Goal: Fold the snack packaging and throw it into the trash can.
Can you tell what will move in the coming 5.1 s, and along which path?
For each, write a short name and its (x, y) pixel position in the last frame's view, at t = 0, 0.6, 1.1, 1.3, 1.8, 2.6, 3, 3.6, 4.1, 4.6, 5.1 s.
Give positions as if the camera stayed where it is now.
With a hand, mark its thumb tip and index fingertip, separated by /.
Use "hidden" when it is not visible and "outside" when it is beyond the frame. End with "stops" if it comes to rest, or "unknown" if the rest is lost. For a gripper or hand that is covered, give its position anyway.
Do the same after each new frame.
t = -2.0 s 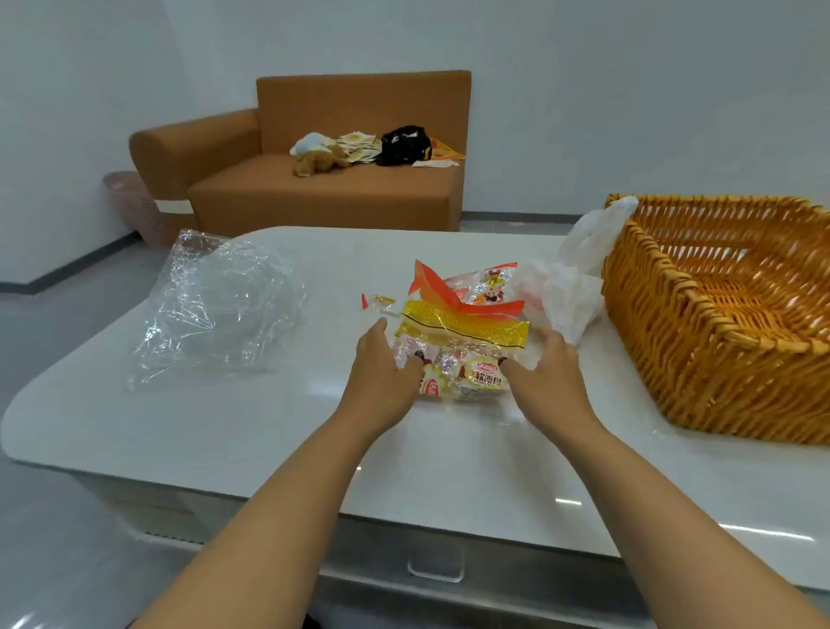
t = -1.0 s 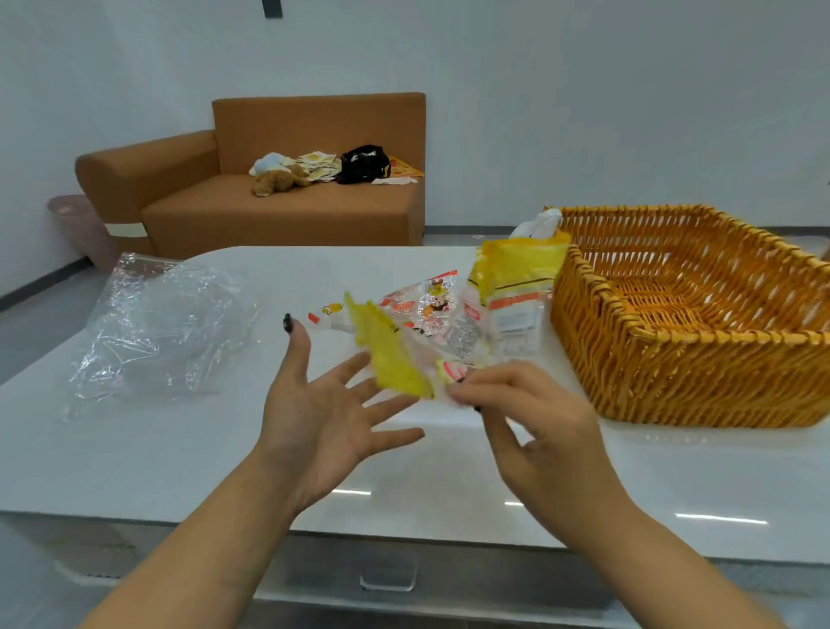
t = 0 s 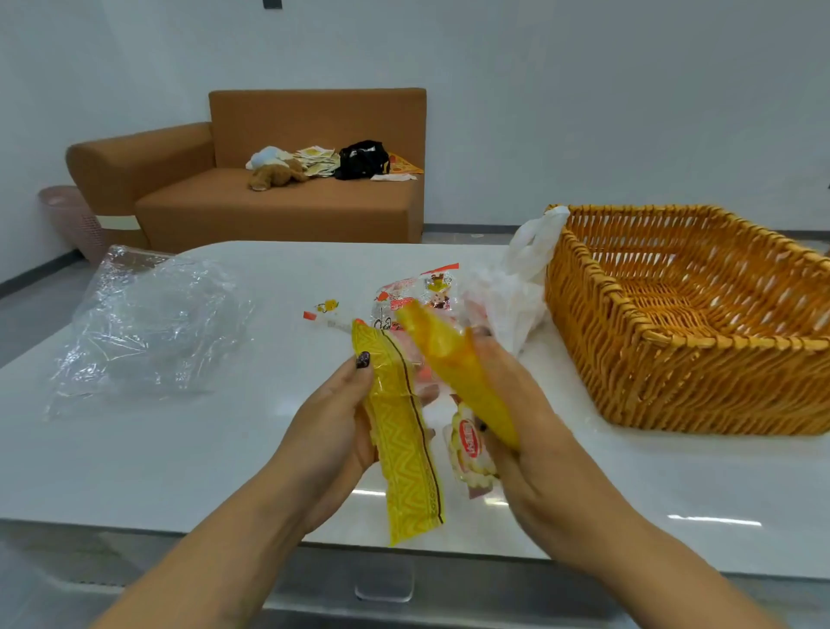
yellow and clear snack wrapper: (434, 409) (411, 425) (460, 461) (466, 443) (468, 422) (435, 387) (430, 398) (447, 414) (464, 428) (454, 429) (452, 433)
left hand: (371, 359)/(406, 343) (386, 382)/(387, 355) (408, 389)/(437, 395) (416, 410)/(442, 405) (404, 371)/(432, 369) (406, 388)/(413, 382) (407, 397)/(424, 381) (428, 437)/(431, 385) (452, 445)/(448, 399) (443, 460)/(463, 427) (442, 463)/(458, 433)
right hand: (481, 426)/(465, 332) (473, 450)/(431, 381) (469, 411)/(471, 400) (481, 405)/(483, 380) (498, 423)/(488, 394) (457, 432)/(449, 350) (414, 489)/(405, 404) (471, 400)/(479, 331) (491, 359)/(461, 398) (476, 355)/(454, 391) (458, 401)/(451, 380)

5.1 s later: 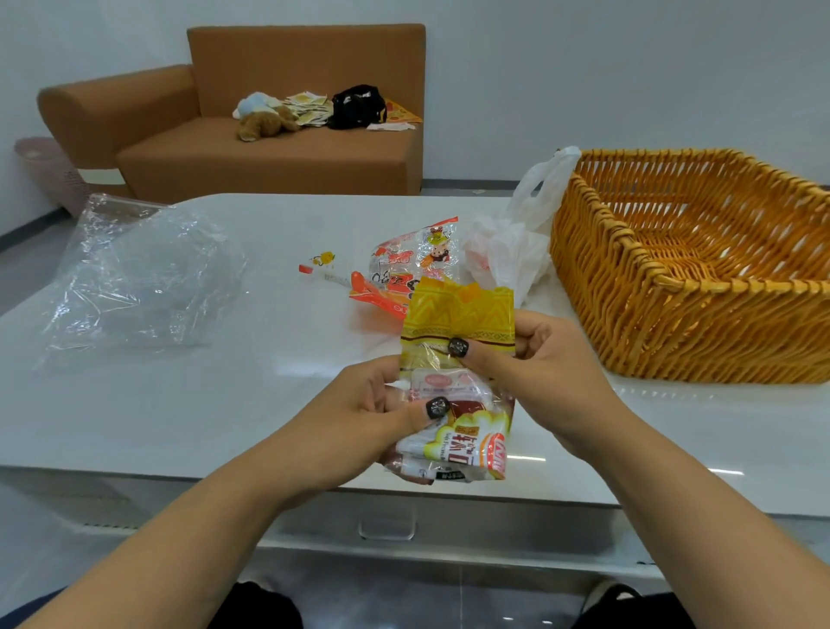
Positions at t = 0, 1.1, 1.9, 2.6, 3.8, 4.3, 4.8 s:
yellow and clear snack wrapper: (454, 379) (455, 393) (483, 384) (446, 350) outside outside outside
left hand: (445, 407)/(460, 378) (438, 397)/(436, 369) (471, 396)/(469, 353) (433, 299)/(424, 303) outside outside outside
right hand: (460, 347)/(454, 325) (462, 372)/(440, 339) (517, 277)/(524, 366) (497, 253)/(478, 332) outside outside outside

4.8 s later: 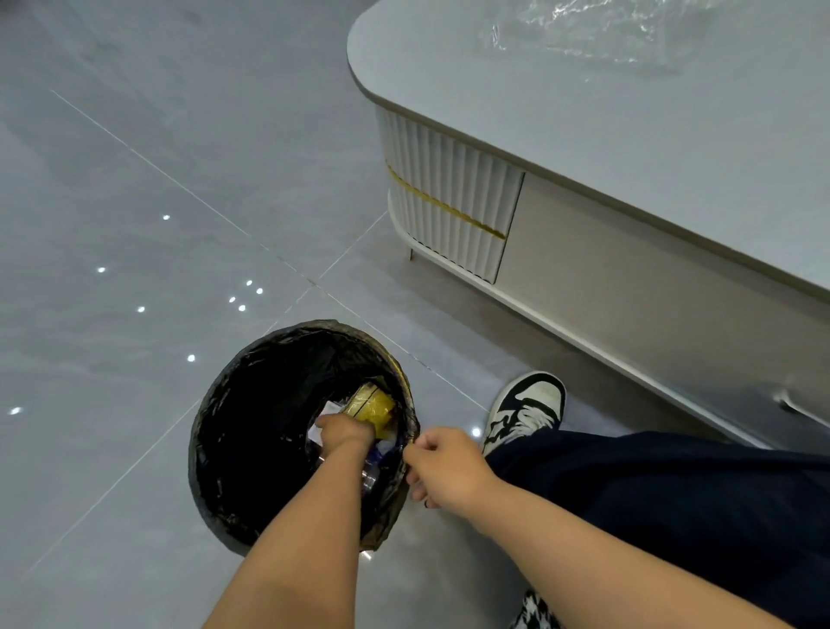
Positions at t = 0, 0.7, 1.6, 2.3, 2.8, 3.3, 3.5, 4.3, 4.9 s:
yellow and clear snack wrapper: (371, 410) (379, 479) hidden hidden hidden hidden hidden hidden hidden
left hand: (365, 431)/(325, 428) (355, 367)/(336, 365) outside outside outside outside unknown
right hand: (409, 450)/(411, 460) (482, 407)/(481, 420) outside outside outside unknown

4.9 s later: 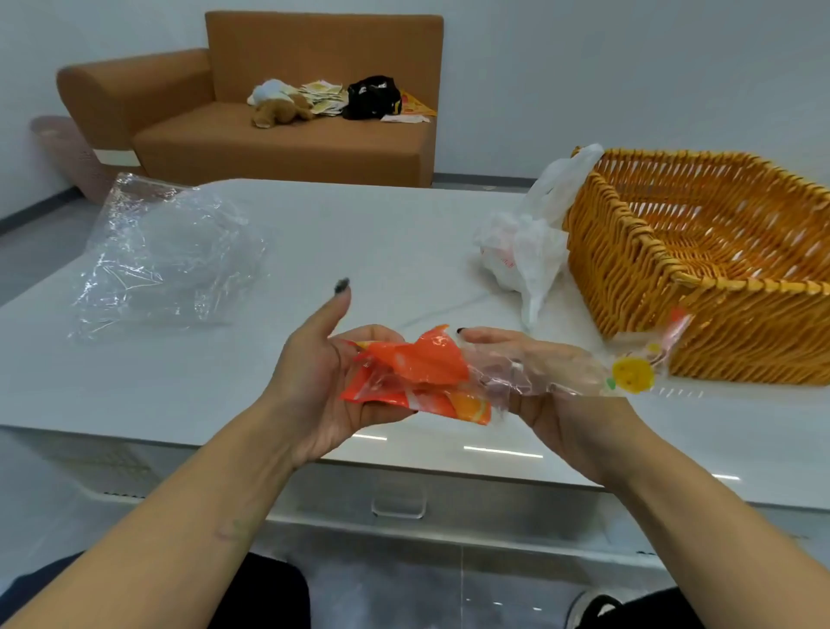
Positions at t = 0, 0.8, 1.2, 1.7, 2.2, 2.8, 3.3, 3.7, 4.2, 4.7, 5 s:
orange and clear snack wrapper: (434, 376) (413, 322) (456, 336) (484, 344) (490, 341) (438, 351) (481, 346) (475, 333) (485, 333) (498, 336) (482, 345)
left hand: (370, 294)/(407, 357) (404, 320)/(386, 301) (447, 341)/(429, 310) (456, 343)/(455, 320) (437, 330)/(445, 338) (423, 350)/(427, 312) (473, 335)/(471, 328) (439, 319)/(451, 311) (454, 327)/(466, 322) (475, 338)/(477, 343) (445, 302)/(468, 335)
right hand: (494, 357)/(465, 346) (476, 346)/(498, 300) (489, 337)/(486, 304) (505, 333)/(512, 309) (503, 333)/(498, 311) (460, 397)/(449, 363) (497, 336)/(518, 326) (502, 320)/(499, 316) (495, 334)/(496, 318) (501, 336)/(517, 288) (489, 333)/(511, 286)

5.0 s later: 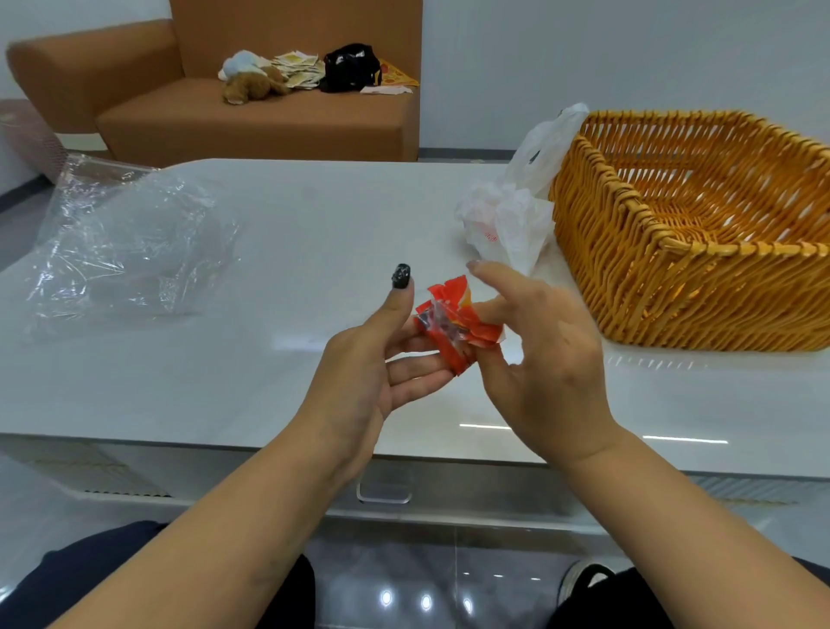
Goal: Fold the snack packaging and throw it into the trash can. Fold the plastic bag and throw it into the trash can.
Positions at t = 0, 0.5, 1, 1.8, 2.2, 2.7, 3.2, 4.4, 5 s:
orange and clear snack wrapper: (456, 324) (426, 327) (430, 295) (43, 523) outside outside outside hidden hidden
left hand: (414, 279)/(444, 314) (418, 305)/(425, 316) (416, 278)/(409, 270) (14, 513)/(5, 499) outside outside outside (40, 479)/(76, 480) (450, 301)/(431, 280)
right hand: (462, 312)/(484, 259) (429, 361)/(435, 296) (440, 316)/(444, 295) (46, 539)/(64, 507) outside outside outside (163, 467)/(138, 432) (518, 296)/(517, 268)

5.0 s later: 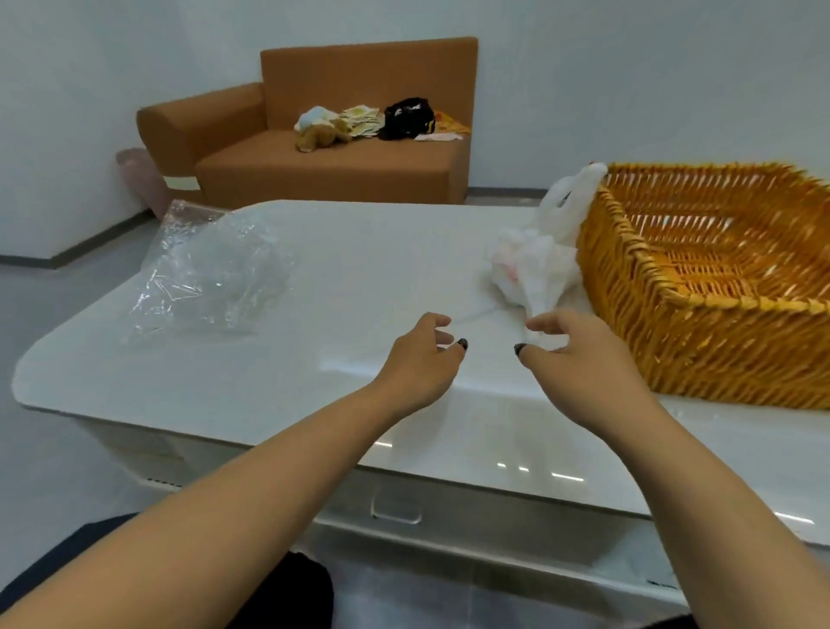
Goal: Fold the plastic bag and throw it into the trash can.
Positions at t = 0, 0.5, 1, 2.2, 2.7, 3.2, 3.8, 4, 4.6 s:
white plastic bag with red print: (539, 257) (540, 265) (492, 352) (507, 325) (515, 294) (506, 313) (476, 355) (469, 353) (545, 307)
left hand: (463, 336)/(450, 316) (566, 322)/(543, 330) (444, 311)/(459, 310) (362, 342)/(365, 331) (387, 352)/(370, 332) (403, 391)/(417, 344) (413, 410)/(437, 393) (401, 407)/(424, 368) (402, 345)/(437, 366)
right hand: (519, 336)/(523, 310) (593, 312)/(584, 282) (471, 393)/(506, 291) (612, 290)/(612, 276) (505, 331)/(512, 314) (494, 332)/(501, 347) (477, 371)/(473, 360) (489, 362)/(461, 355) (516, 371)/(518, 326)

